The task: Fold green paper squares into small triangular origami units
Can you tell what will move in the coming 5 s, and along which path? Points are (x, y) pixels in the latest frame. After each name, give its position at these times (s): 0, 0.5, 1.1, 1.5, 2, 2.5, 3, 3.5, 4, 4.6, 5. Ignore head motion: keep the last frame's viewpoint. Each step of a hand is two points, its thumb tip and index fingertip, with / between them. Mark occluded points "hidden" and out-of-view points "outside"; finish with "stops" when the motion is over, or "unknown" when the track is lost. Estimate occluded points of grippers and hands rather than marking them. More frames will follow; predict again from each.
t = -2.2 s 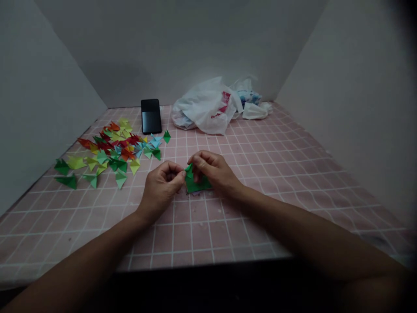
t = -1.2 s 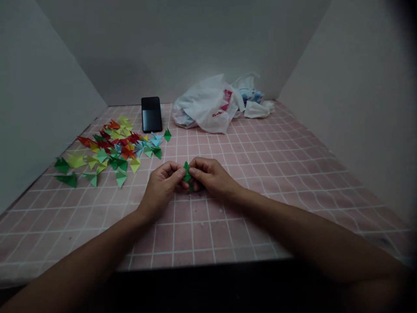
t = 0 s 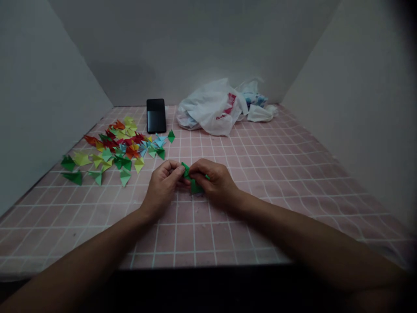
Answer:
small green folded origami paper: (186, 171) (186, 171) (187, 174) (188, 175) (188, 176) (186, 176) (186, 178) (190, 178) (189, 180) (194, 170) (194, 170)
right hand: (193, 174)/(191, 180) (190, 176)/(190, 177) (191, 176)/(188, 181) (192, 178)/(192, 184) (196, 178)/(190, 181) (189, 179)/(190, 184) (189, 179)/(188, 183) (189, 167)/(197, 178) (188, 175)/(193, 179) (193, 165)/(198, 171) (193, 165)/(197, 171)

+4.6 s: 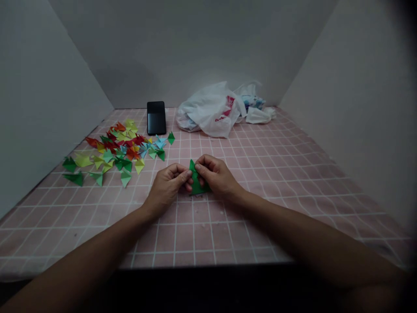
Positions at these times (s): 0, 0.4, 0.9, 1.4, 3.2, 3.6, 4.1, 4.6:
small green folded origami paper: (194, 170) (193, 170) (193, 171) (191, 174) (175, 111) (191, 149) (198, 159) (199, 166)
left hand: (195, 172)/(189, 176) (195, 172)/(189, 176) (194, 169)/(189, 175) (192, 169)/(188, 175) (167, 99)/(163, 110) (189, 136)/(179, 143) (199, 153)/(194, 163) (198, 161)/(194, 172)

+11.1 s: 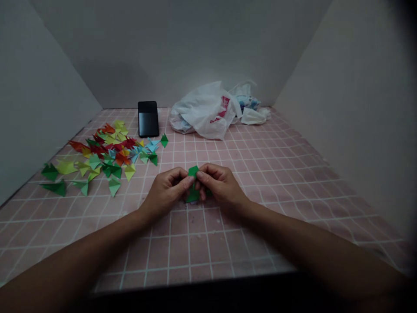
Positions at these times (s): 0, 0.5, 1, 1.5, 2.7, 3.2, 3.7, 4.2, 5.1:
left hand: (196, 179)/(191, 188) (196, 177)/(192, 184) (196, 176)/(188, 181) (191, 173)/(189, 174) (191, 173)/(191, 175) (192, 174)/(191, 175) (193, 178)/(187, 175) (191, 178)/(192, 180) (190, 179)/(189, 183)
right hand: (194, 174)/(199, 182) (196, 169)/(203, 180) (198, 169)/(204, 181) (196, 167)/(199, 178) (196, 178)/(196, 183) (197, 179)/(197, 183) (200, 180)/(201, 183) (194, 181)/(201, 181) (193, 180)/(198, 179)

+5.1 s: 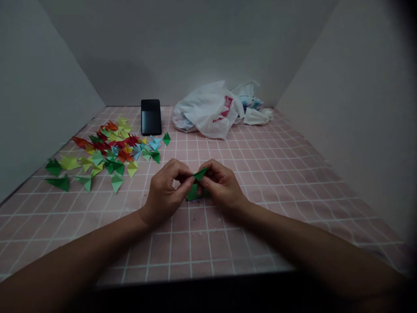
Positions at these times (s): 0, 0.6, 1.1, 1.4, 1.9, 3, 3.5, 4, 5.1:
left hand: (193, 177)/(191, 180) (191, 180)/(193, 185) (194, 178)/(193, 178) (196, 178)/(189, 170) (199, 180)/(195, 176) (194, 178)/(195, 175) (195, 176)/(193, 175) (198, 175)/(196, 182) (201, 185)/(199, 190)
right hand: (196, 178)/(200, 177) (203, 177)/(202, 176) (201, 175)/(196, 180) (198, 177)/(197, 182) (200, 177)/(207, 186) (202, 176)/(198, 179) (198, 176)/(200, 180) (196, 172)/(203, 179) (196, 172)/(204, 181)

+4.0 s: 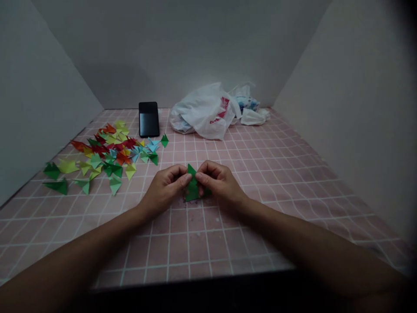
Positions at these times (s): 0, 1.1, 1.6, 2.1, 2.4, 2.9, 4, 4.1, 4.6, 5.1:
small green folded origami paper: (192, 171) (193, 181) (193, 179) (194, 180) (192, 178) (193, 182) (191, 175) (191, 174) (191, 180) (192, 175)
left hand: (195, 176)/(193, 183) (198, 186)/(197, 191) (192, 173)/(186, 183) (193, 175)/(187, 187) (196, 178)/(188, 186) (194, 175)/(189, 187) (191, 171)/(184, 184) (191, 170)/(185, 183) (196, 174)/(194, 189) (195, 175)/(188, 177)
right hand: (193, 173)/(199, 180) (193, 173)/(200, 182) (198, 164)/(201, 178) (194, 169)/(201, 184) (193, 173)/(202, 185) (193, 173)/(202, 185) (199, 164)/(198, 173) (195, 169)/(196, 171) (193, 175)/(194, 175) (194, 172)/(196, 177)

